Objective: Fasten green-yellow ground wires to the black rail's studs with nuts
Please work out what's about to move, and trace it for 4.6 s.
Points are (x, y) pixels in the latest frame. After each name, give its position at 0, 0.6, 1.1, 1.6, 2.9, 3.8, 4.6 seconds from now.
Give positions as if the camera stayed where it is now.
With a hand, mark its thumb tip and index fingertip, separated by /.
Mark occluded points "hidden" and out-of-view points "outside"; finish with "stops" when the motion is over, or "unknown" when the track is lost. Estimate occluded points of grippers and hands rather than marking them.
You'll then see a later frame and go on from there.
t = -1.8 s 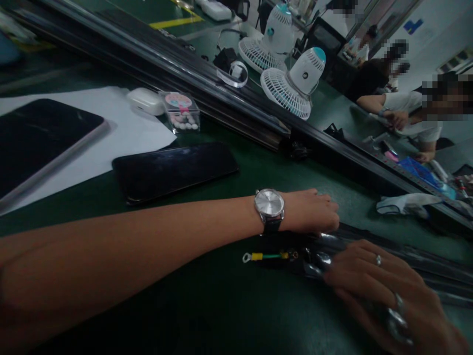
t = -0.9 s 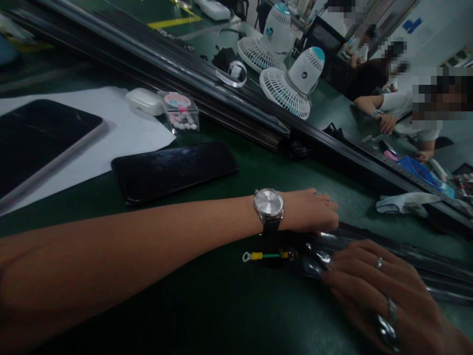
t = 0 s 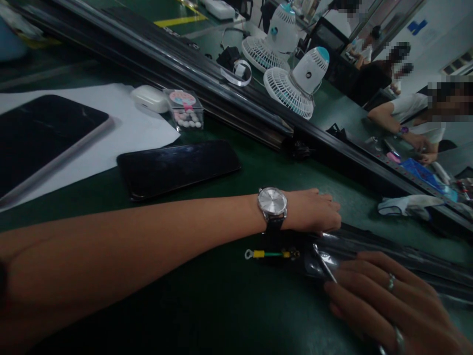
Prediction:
silver open-end wrench: (344, 294) (336, 308) (356, 307) (349, 291) (465, 239) (347, 219) (343, 220)
left hand: (322, 234)/(323, 235) (322, 233)/(322, 234) (322, 234)/(322, 234) (323, 232)/(323, 233) (325, 226)/(326, 226) (295, 238)/(297, 245) (296, 252)/(296, 250)
right hand: (347, 300)/(327, 296) (326, 304)/(314, 299) (341, 291)/(330, 295) (331, 282)/(327, 285) (436, 234)/(430, 236) (341, 220)/(331, 224) (338, 221)/(327, 221)

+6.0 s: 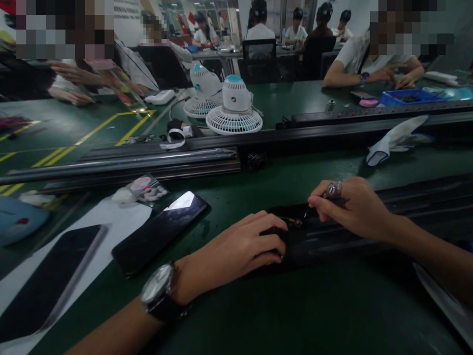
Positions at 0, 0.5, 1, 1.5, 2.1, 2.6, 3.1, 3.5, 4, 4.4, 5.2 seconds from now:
silver open-end wrench: (319, 201) (323, 197) (324, 197) (318, 209) (312, 211) (315, 206) (319, 212) (317, 209) (315, 209) (311, 213) (313, 212)
left hand: (281, 260)/(284, 258) (277, 263)/(296, 242) (281, 261)/(290, 234) (281, 260)/(291, 234) (283, 258)/(293, 233) (282, 257)/(296, 233) (280, 247)/(296, 233) (284, 263)/(296, 233) (283, 259)/(295, 232) stops
right hand: (309, 201)/(313, 211) (314, 196)/(319, 208) (313, 201)/(316, 210) (303, 213)/(310, 217) (299, 214)/(308, 224) (302, 210)/(308, 217) (308, 220)/(308, 222) (301, 211)/(311, 218) (298, 212)/(313, 214) (299, 217)/(309, 220) (300, 215)/(309, 219)

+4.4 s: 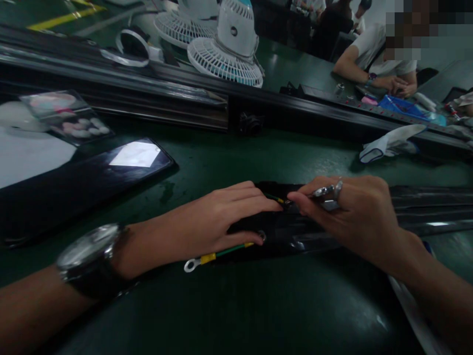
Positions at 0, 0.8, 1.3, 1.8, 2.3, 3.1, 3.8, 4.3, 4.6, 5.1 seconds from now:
silver open-end wrench: (308, 196) (310, 196) (319, 191) (319, 186) (313, 193) (314, 197) (312, 198) (322, 193) (317, 195) (325, 195)
left hand: (262, 242)/(283, 215) (265, 243)/(284, 216) (265, 238)/(287, 217) (265, 242)/(286, 217) (265, 237)/(285, 217) (261, 249)/(283, 219) (266, 242)/(281, 224) (267, 247)/(285, 221) (266, 239)/(283, 220) (259, 238)/(291, 220)
right hand: (294, 199)/(300, 204) (295, 196)/(302, 203) (305, 192)/(313, 201) (305, 184)/(309, 194) (299, 194)/(302, 202) (295, 195)/(302, 203) (295, 198)/(301, 205) (306, 193)/(307, 201) (300, 195)/(302, 201) (313, 202)/(304, 202)

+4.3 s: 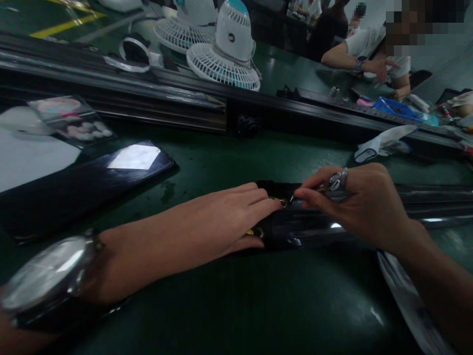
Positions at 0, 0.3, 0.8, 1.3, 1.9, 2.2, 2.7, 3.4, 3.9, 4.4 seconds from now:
left hand: (264, 244)/(282, 218) (264, 236)/(279, 218) (257, 235)/(287, 217) (264, 237)/(277, 221) (266, 240)/(283, 216) (267, 242)/(280, 217) (262, 240)/(288, 216) (259, 235)/(284, 218) (266, 239)/(285, 212) (263, 240)/(282, 226)
right hand: (300, 191)/(302, 199) (295, 193)/(297, 199) (307, 199)/(299, 200) (296, 195)/(298, 200) (303, 193)/(301, 199) (297, 195)/(299, 200) (307, 206)/(300, 202) (303, 210)/(297, 206) (298, 199)/(302, 200) (309, 199)/(306, 198)

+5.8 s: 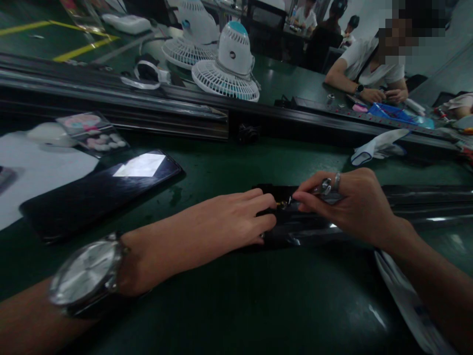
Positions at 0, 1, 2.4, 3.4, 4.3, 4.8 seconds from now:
silver open-end wrench: (310, 193) (310, 197) (310, 185) (309, 188) (318, 186) (304, 193)

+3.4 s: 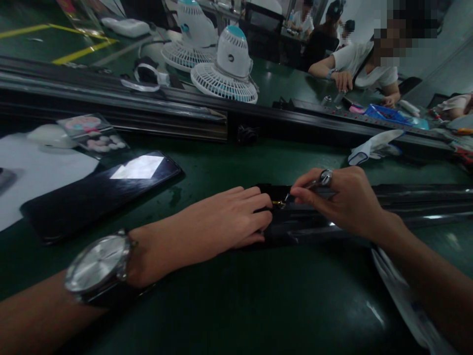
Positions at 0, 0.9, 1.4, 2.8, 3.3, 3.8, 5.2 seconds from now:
silver open-end wrench: (307, 187) (315, 185) (302, 192) (318, 183) (305, 189) (300, 193) (308, 203)
right hand: (294, 190)/(295, 196) (300, 192)/(300, 196) (289, 195)/(293, 200) (305, 191)/(304, 194) (292, 191)/(295, 195) (289, 195)/(296, 199) (300, 212)/(294, 208)

